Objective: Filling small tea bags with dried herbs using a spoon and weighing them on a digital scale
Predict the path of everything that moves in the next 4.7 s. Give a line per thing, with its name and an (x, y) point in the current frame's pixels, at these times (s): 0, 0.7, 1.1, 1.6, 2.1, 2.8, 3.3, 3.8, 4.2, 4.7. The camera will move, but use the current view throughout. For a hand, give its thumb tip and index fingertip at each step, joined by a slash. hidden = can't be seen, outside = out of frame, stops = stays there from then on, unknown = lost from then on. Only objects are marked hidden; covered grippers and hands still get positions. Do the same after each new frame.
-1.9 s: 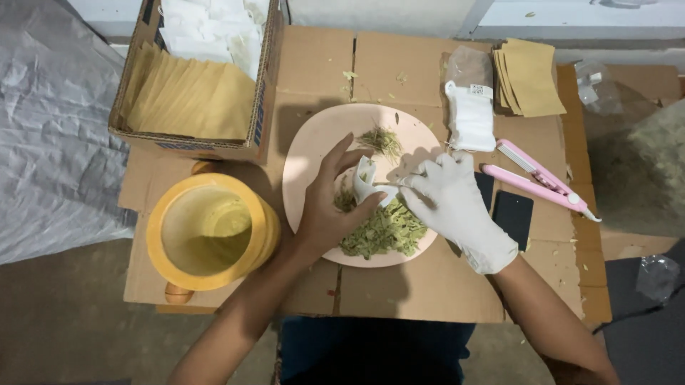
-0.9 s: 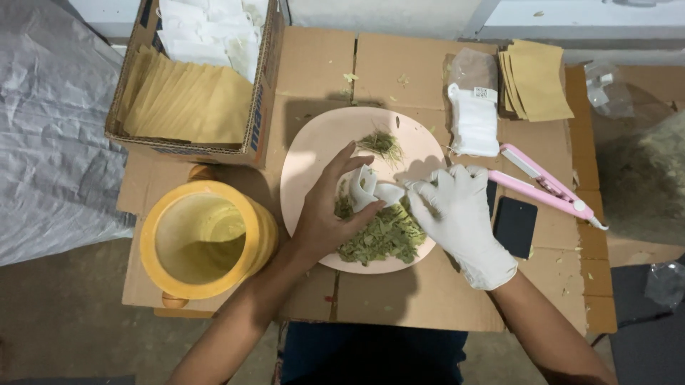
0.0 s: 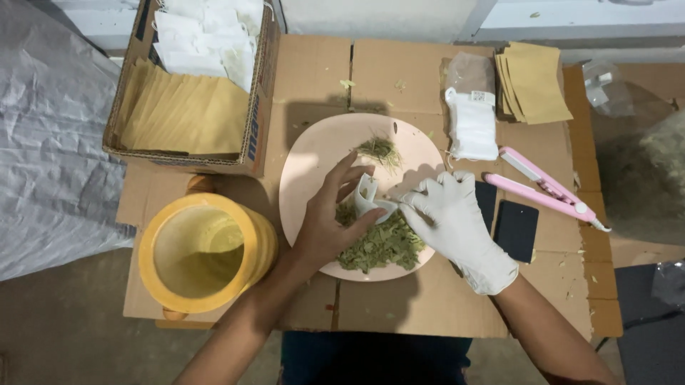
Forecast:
white plastic spoon: (398, 204) (397, 204) (405, 192) (430, 187) (412, 192) (386, 199) (427, 185) (425, 204) (409, 211) (402, 205)
small white tea bag: (366, 197) (358, 190) (350, 191) (367, 193) (372, 199) (370, 205) (358, 207) (365, 211) (369, 212) (366, 201)
left hand: (382, 214)/(353, 154) (375, 207)/(344, 151) (364, 204)/(334, 153) (379, 209)/(362, 159) (377, 211)/(370, 165) (381, 216)/(371, 168) (381, 222)/(358, 155) (385, 227)/(370, 161) (386, 227)/(371, 163) (379, 219)/(358, 158)
right hand: (408, 205)/(415, 209) (404, 204)/(410, 206) (413, 195)/(414, 195) (436, 189)/(436, 184) (420, 193)/(428, 201) (392, 194)/(416, 199) (428, 179)/(438, 164) (433, 205)/(442, 204) (419, 211)/(428, 210) (410, 208)/(416, 206)

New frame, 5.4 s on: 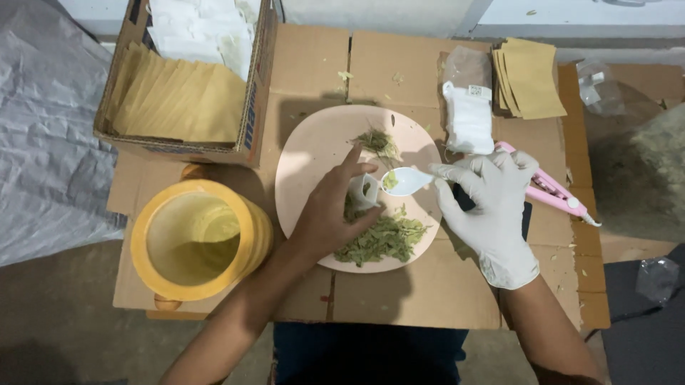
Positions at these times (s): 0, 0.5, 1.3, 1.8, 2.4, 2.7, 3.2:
white plastic spoon: (429, 178) (412, 179) (401, 169) (393, 194) (400, 185) (397, 186) (409, 185)
small white tea bag: (363, 192) (362, 196) (349, 182) (354, 178) (355, 182) (354, 182) (361, 190)
left hand: (382, 208)/(362, 146) (380, 211)/(360, 149) (371, 194)/(331, 129) (373, 193)/(345, 135) (373, 196)/(357, 151) (374, 197)/(356, 148) (376, 202)/(345, 137)
right hand: (436, 180)/(440, 178) (424, 183)/(431, 183) (411, 177)/(424, 178) (402, 197)/(409, 195) (408, 186)/(413, 185) (406, 190)/(407, 180) (374, 263)/(385, 267)

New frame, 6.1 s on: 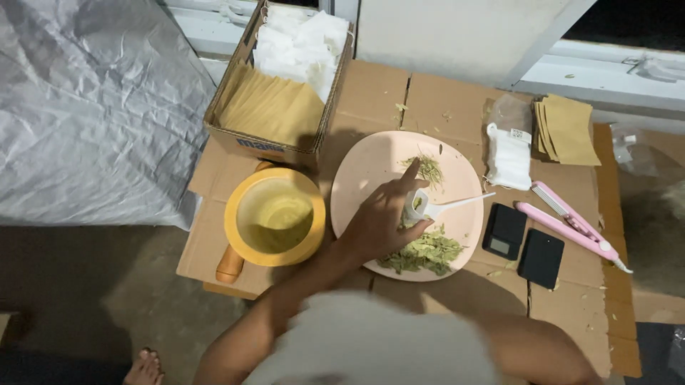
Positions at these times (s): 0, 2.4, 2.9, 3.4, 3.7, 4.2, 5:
small white tea bag: (415, 207) (412, 201) (410, 203) (404, 190) (404, 193) hidden hidden
left hand: (428, 223)/(417, 162) (425, 218)/(416, 172) (426, 215)/(403, 154) (421, 207)/(390, 147) (419, 209)/(393, 147) (412, 208)/(406, 159) (414, 208)/(390, 151)

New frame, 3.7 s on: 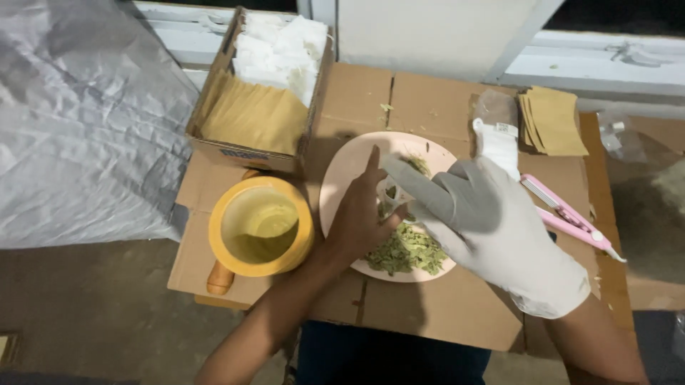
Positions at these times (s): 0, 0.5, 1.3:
left hand: (406, 209)/(375, 148) (397, 209)/(388, 160) (400, 208)/(372, 153)
right hand: (416, 207)/(411, 170) (410, 181)/(375, 131) (440, 171)/(380, 113)

